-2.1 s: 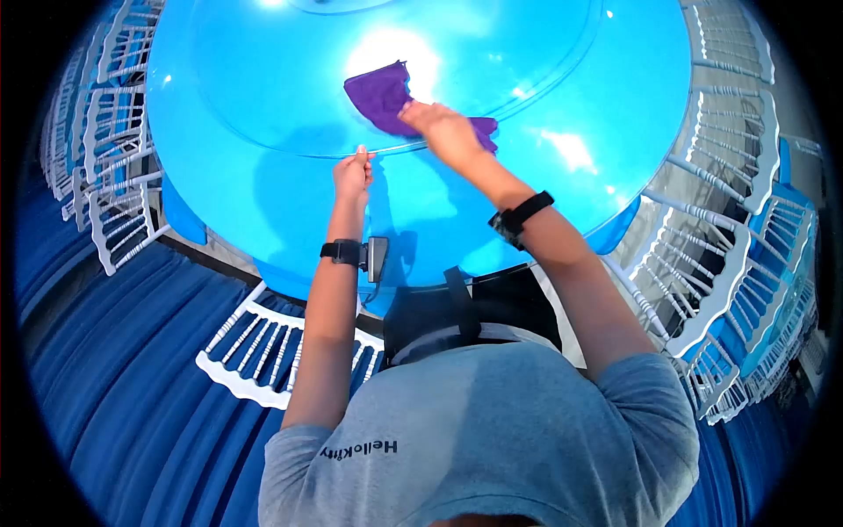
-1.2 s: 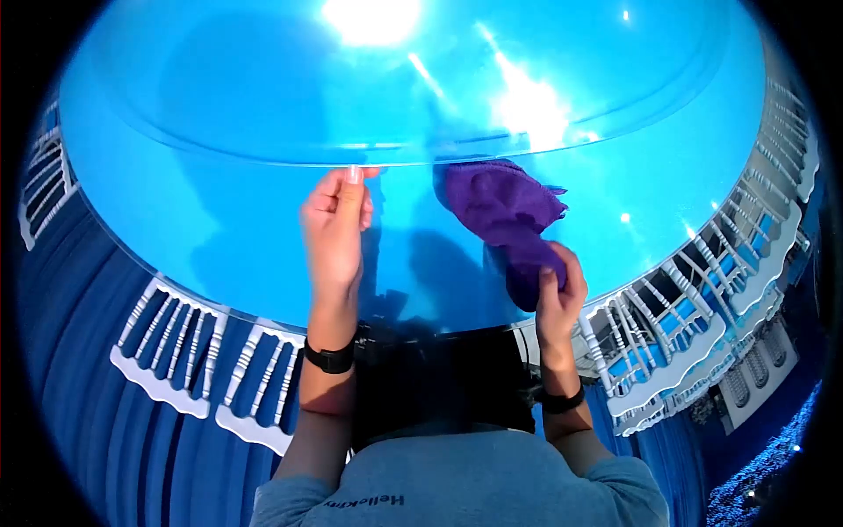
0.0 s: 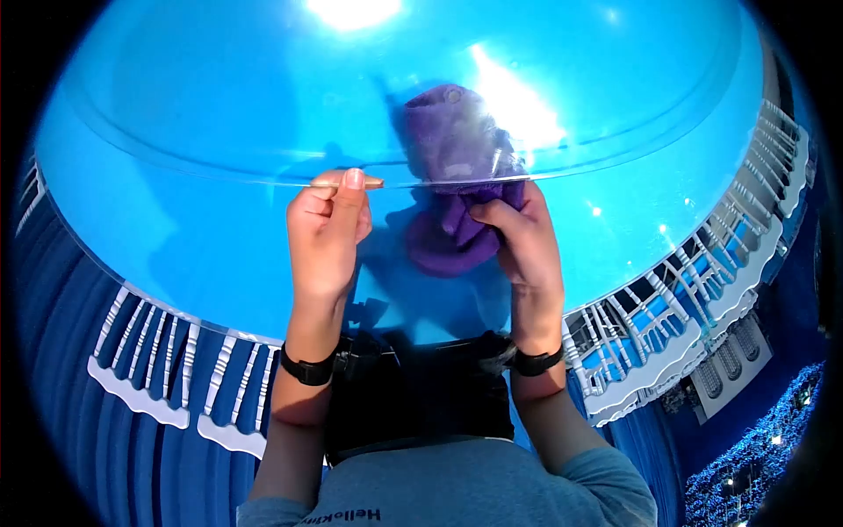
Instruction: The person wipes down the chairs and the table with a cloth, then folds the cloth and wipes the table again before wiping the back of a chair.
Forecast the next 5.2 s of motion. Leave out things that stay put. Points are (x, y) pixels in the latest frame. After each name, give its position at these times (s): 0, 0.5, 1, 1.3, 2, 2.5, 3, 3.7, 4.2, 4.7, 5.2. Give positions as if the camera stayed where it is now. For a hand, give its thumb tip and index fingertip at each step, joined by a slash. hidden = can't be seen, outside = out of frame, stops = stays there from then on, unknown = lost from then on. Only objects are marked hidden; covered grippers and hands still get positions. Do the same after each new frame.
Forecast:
purple cloth: (458, 184) (463, 261) (305, 359) (239, 403) outside outside (412, 513) (460, 518) (446, 445) (474, 408) (444, 420)
left hand: (349, 168)/(376, 184) (377, 218)/(392, 244) (285, 378)/(312, 347) (258, 439)/(272, 416) outside outside/(430, 504) (309, 523)/(317, 524) outside/(313, 509) (284, 476)/(249, 456) (342, 419)/(347, 421) (300, 437)/(298, 420)
right hand: (477, 207)/(470, 167) (478, 314)/(466, 265) (326, 400)/(322, 340) (289, 427)/(311, 401) outside/(373, 502) outside (519, 525)/(478, 498) (616, 520)/outside (589, 418)/(598, 396) (582, 381)/(597, 376) (580, 398)/(584, 381)

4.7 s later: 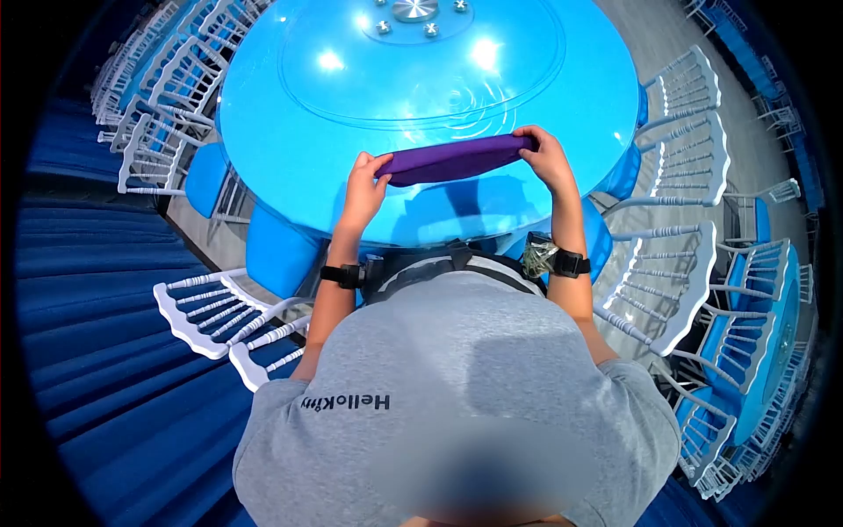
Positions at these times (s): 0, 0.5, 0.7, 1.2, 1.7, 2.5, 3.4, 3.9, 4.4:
purple cloth: (454, 159) (439, 160) (426, 147) (428, 170) (428, 168) (420, 121) (371, 207) (333, 167) (323, 132)
left hand: (388, 176)/(392, 157) (367, 159)/(369, 161) (355, 136)/(361, 135) (382, 213)/(379, 199) (417, 183)/(412, 158) (412, 134)/(409, 119) (369, 227)/(355, 206) (332, 178)/(319, 161) (318, 140)/(305, 128)
right hand: (517, 150)/(513, 134) (509, 142)/(509, 139) (496, 126)/(494, 120) (492, 202)/(485, 190) (439, 178)/(444, 153) (423, 127)/(422, 107) (380, 220)/(371, 193) (343, 179)/(334, 155) (325, 134)/(333, 110)

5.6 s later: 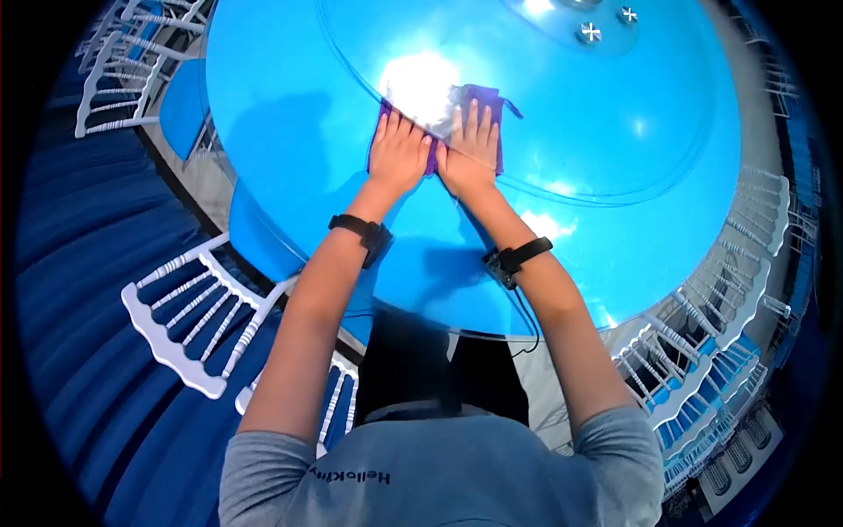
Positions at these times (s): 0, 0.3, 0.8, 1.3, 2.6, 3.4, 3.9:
purple cloth: (439, 129) (434, 146) (383, 267) (289, 153) (372, 103) (557, 279) (561, 264)
left hand: (426, 138)/(425, 107) (427, 156)/(419, 123) (385, 294)/(368, 265) (286, 169)/(268, 146) (367, 122)/(356, 84) (535, 295)/(555, 265) (539, 280)/(553, 253)
right hand: (441, 142)/(461, 108) (438, 160)/(458, 127) (398, 295)/(389, 261) (301, 174)/(292, 139) (370, 117)/(384, 87) (548, 304)/(571, 277) (559, 280)/(581, 252)

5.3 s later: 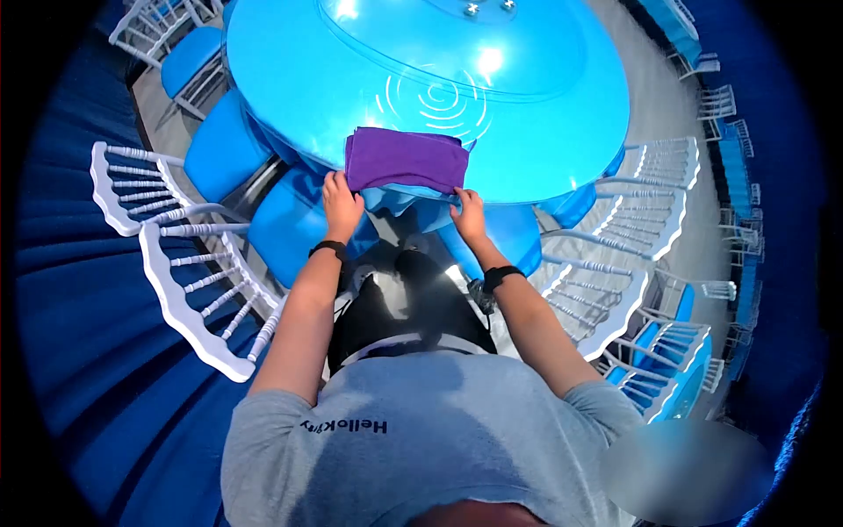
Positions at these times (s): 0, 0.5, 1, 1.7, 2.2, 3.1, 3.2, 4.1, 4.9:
purple cloth: (407, 161) (405, 161) (444, 172) (528, 160) (490, 134) (536, 145) (549, 144) (539, 216) (597, 356)
left hand: (356, 194)/(353, 175) (356, 178)/(352, 180) (374, 152)/(376, 144) (505, 98)/(503, 98) (476, 63)/(475, 65) (543, 150)/(553, 137) (556, 150)/(566, 139) (529, 221)/(540, 214) (589, 359)/(597, 361)
right hand: (452, 210)/(458, 188) (446, 188)/(455, 187) (494, 180)/(485, 185) (558, 214)/(552, 208) (527, 194)/(513, 189) (534, 162)/(555, 158) (551, 162)/(568, 157) (532, 237)/(536, 224) (585, 360)/(583, 359)

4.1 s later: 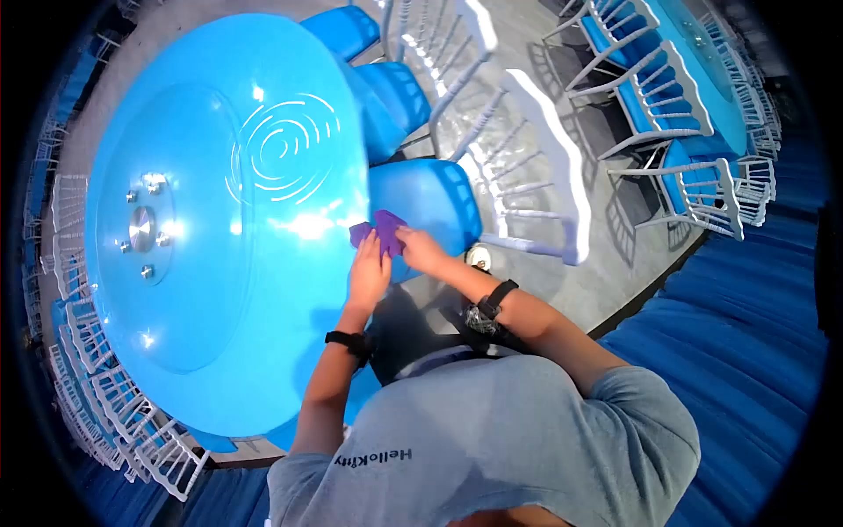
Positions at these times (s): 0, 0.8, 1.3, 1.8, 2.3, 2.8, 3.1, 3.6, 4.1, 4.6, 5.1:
purple cloth: (382, 232) (587, 214) (569, 164) (579, 241) (564, 220) (569, 226) (575, 196) (558, 149) (557, 157) stops
left hand: (384, 255)/(379, 233) (582, 237)/(593, 220) (558, 172)/(582, 161) (589, 235)/(587, 229) (591, 208)/(575, 201) (594, 212)/(585, 208) (572, 217)/(590, 203) (563, 171)/(550, 138) (573, 145)/(525, 146) (579, 160)/(535, 134) (582, 159)/(531, 132)
right hand: (405, 248)/(392, 233) (582, 237)/(582, 225) (555, 181)/(569, 157) (570, 252)/(573, 257) (550, 239)/(562, 226) (566, 239)/(556, 225) (560, 234)/(578, 216) (558, 170)/(569, 152) (557, 174)/(547, 167) (560, 183)/(549, 182) (562, 181)/(556, 185)

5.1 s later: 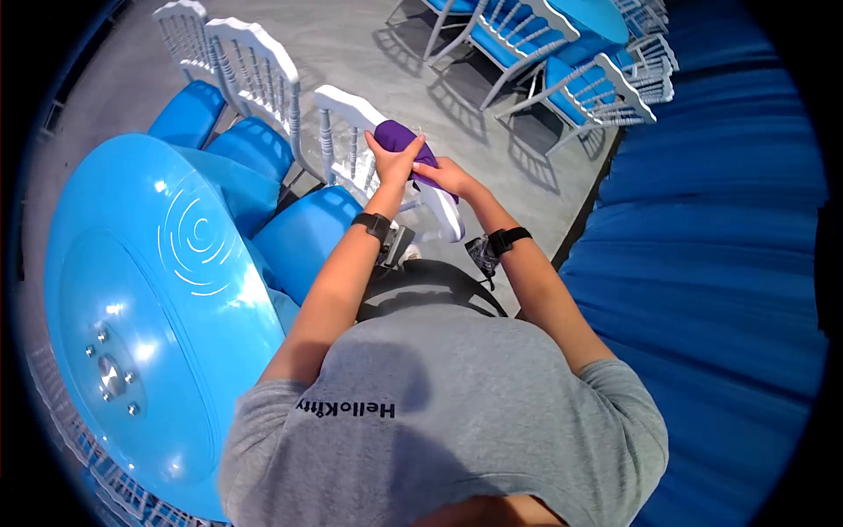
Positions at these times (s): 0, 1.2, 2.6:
purple cloth: (406, 146) (400, 155) (363, 153)
left hand: (422, 137)/(368, 134) (441, 173)/(414, 183) (359, 140)/(365, 148)
right hand: (412, 168)/(413, 171) (420, 175)/(398, 161) (353, 152)/(344, 148)

